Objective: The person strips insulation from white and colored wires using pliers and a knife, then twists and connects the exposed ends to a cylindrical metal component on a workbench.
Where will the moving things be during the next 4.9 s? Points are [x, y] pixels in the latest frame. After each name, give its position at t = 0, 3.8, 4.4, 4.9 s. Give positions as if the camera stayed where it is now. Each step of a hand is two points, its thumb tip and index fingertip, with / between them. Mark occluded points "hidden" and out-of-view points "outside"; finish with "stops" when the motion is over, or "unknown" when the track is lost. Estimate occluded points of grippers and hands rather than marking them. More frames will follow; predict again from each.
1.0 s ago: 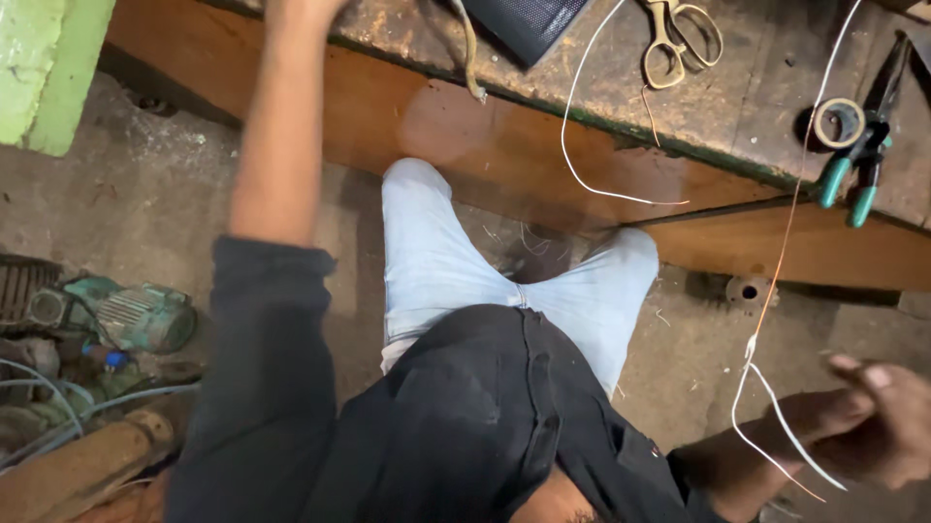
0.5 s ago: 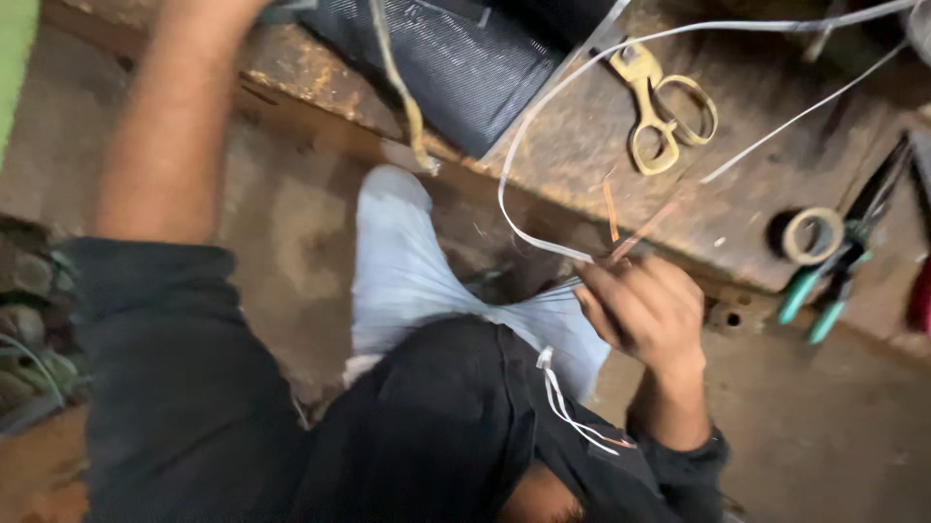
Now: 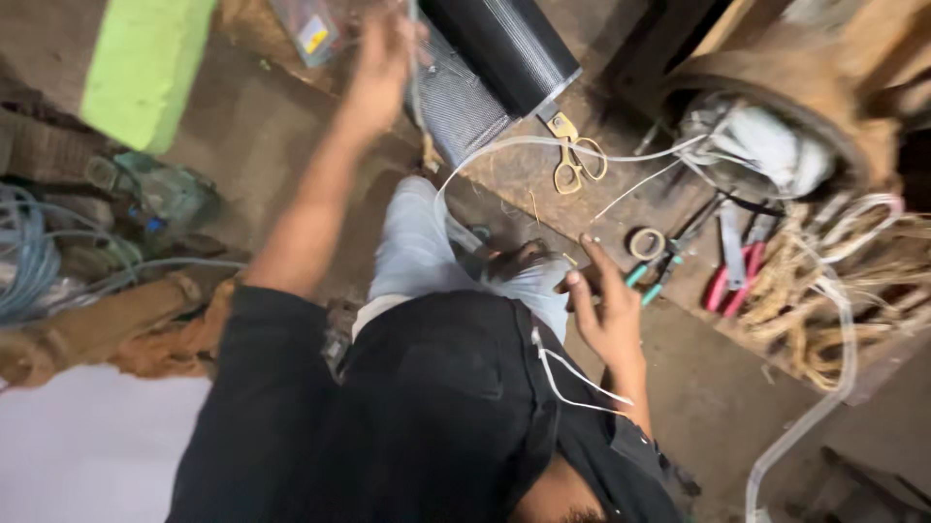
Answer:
grey multi-core cable: [416, 80] hidden outside outside
green-handled screwdriver: hidden hidden [386, 39] [447, 114]
left hand: [401, 29]/[405, 12] outside outside [335, 129]/[335, 77]
right hand: [573, 279]/[582, 244] [422, 46]/[413, 17] outside [446, 74]/[452, 37]

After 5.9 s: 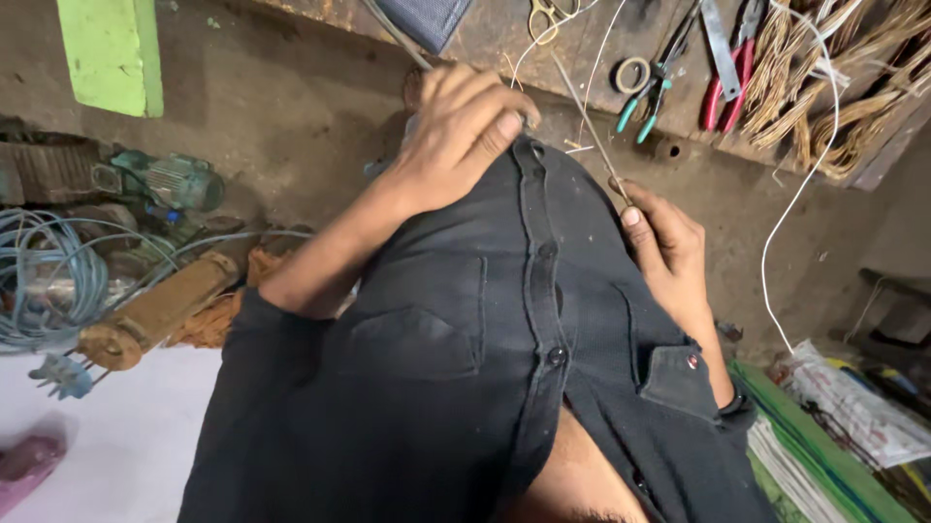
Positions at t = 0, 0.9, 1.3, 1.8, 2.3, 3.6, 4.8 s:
grey multi-core cable: [396, 35] [292, 6] outside outside outside outside outside
green-handled screwdriver: [604, 151] [577, 150] [504, 170] [469, 167] [470, 165] [478, 183] [457, 166]
left hand: [521, 120]/[527, 114] [471, 86]/[481, 81] [421, 68]/[432, 63] [402, 53]/[407, 54] [406, 67]/[426, 60] [420, 105]/[402, 76] [415, 99]/[395, 62]
right hand: [629, 213]/[625, 187] [592, 208]/[603, 164] [546, 247]/[538, 202] [507, 260]/[497, 196] [503, 267]/[495, 197] [520, 285]/[505, 215] [496, 265]/[481, 204]

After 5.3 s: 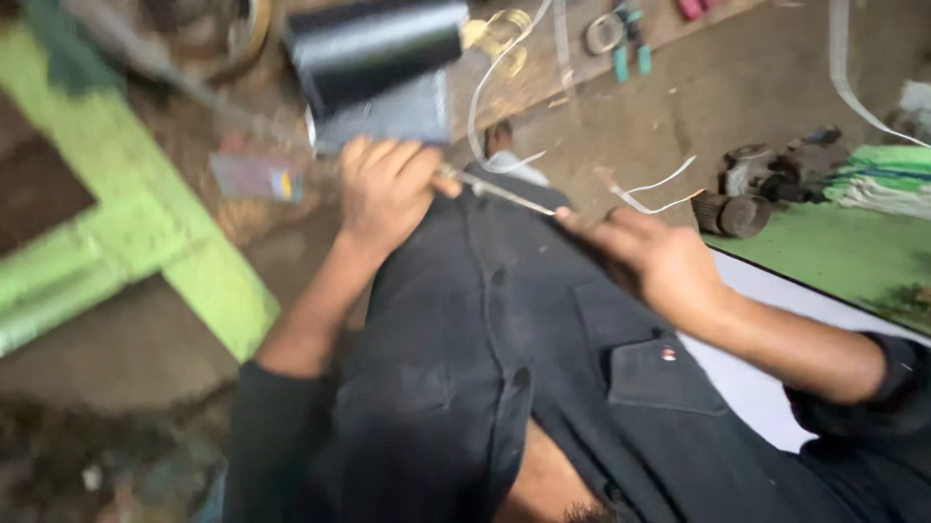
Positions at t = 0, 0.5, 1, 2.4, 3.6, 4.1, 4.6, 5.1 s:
grey multi-core cable: [218, 105] [192, 104] [280, 169] [265, 78] [378, 55] [328, 72] [382, 117] [398, 158]
green-handled screwdriver: [527, 202] [524, 185] [552, 205] [566, 84] [510, 23] outside [539, 27] [558, 95]
left hand: [455, 177]/[431, 169] [425, 146]/[427, 152] [476, 185]/[468, 170] [517, 36]/[514, 19] outside outside [611, 31]/[557, 7] [556, 91]/[556, 97]
right hand: [600, 256]/[556, 210] [589, 234]/[563, 191] [632, 239]/[588, 206] [617, 148]/[588, 114] [535, 76]/[520, 97] [671, 9]/outside [598, 73]/[576, 88] [618, 96]/[625, 136]

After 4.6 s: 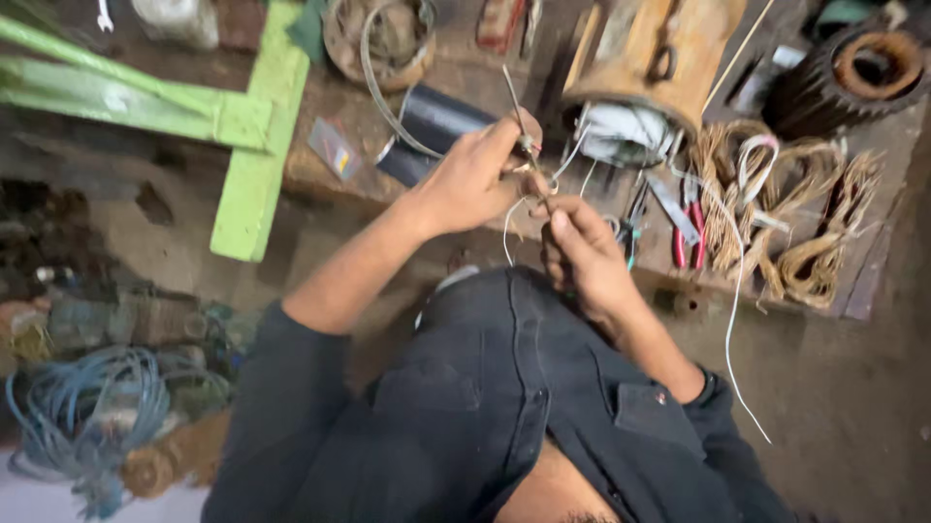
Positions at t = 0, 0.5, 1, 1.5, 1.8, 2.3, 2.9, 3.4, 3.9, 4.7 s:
grey multi-core cable: [384, 109] [389, 157] [402, 169] [398, 153] [398, 173] [411, 187] [362, 130] [375, 141] [353, 148] [359, 83]
green-handled screwdriver: [534, 163] [518, 209] [541, 199] [531, 228] [516, 240] [534, 239] [626, 269] [544, 172] [536, 150] [521, 114]
red-handled pliers: [688, 225] [688, 225] [688, 225] [688, 225] [688, 225] [688, 225] [688, 225] [688, 225] [684, 225] [613, 263]
left hand: [547, 166]/[533, 142] [518, 203]/[512, 202] [547, 205]/[541, 191] [539, 234]/[537, 207] [545, 279]/[520, 236] [545, 245]/[530, 237] [391, 211]/[382, 186] [405, 239]/[426, 219] [430, 206]/[436, 196] [354, 90]/[355, 75]
right hand: [556, 217]/[539, 219] [560, 240]/[553, 275] [576, 238]/[565, 274] [569, 261]/[569, 296] [561, 281]/[558, 316] [577, 274]/[570, 311] [630, 296]/[629, 274] [546, 200]/[563, 177] [681, 261]/[708, 241] [641, 319]/[640, 288]

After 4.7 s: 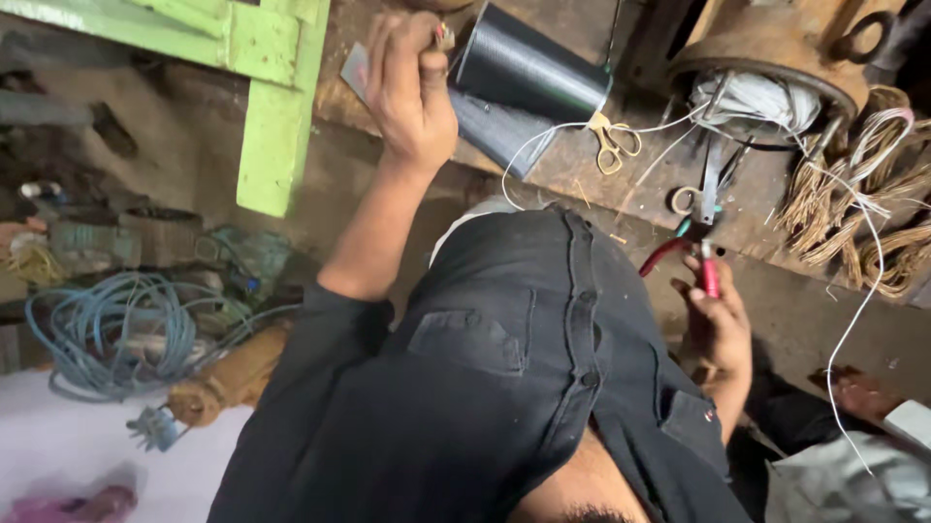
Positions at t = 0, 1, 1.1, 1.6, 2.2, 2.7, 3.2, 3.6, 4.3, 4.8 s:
grey multi-core cable: [444, 36] [418, 28] [421, 9] outside outside outside [605, 45] [631, 35] [645, 42] [623, 67]
red-handled pliers: [695, 250] [481, 78] [477, 71] [566, 64] [758, 59] [928, 60] [873, 27] outside [843, 59] outside
left hand: [441, 51]/[436, 22] [423, 33]/[424, 17] [412, 7]/[432, 12] [403, 12]/[437, 34] [509, 27]/[488, 35] [395, 62]/[422, 58] [620, 60]/[598, 54] [658, 50]/[621, 35] [640, 32]/[626, 49] [679, 39]/[632, 62]
right hand: [701, 297]/[701, 260] [537, 200]/[558, 191] [531, 201]/[557, 193] [499, 182]/[512, 172] [574, 169]/[598, 165] [655, 171]/[671, 156] [696, 140]/[731, 133] [705, 107]/[741, 78] [672, 144]/[695, 135] [687, 140]/[716, 133]

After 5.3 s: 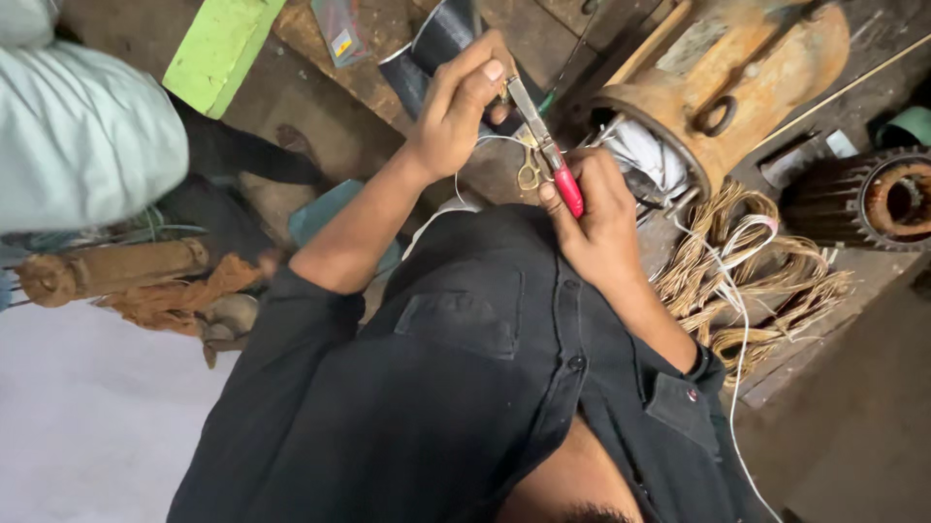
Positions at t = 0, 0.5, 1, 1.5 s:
grey multi-core cable: [502, 84] [432, 17] [392, 52] [389, 42]
red-handled pliers: [548, 148] [500, 159] [472, 145] [448, 142]
left hand: [495, 67]/[502, 90] [460, 123]/[449, 80] [394, 88]/[414, 53] [385, 63]/[413, 40]
right hand: [542, 185]/[567, 179] [488, 190]/[515, 187] [454, 186]/[474, 171] [430, 173]/[459, 159]

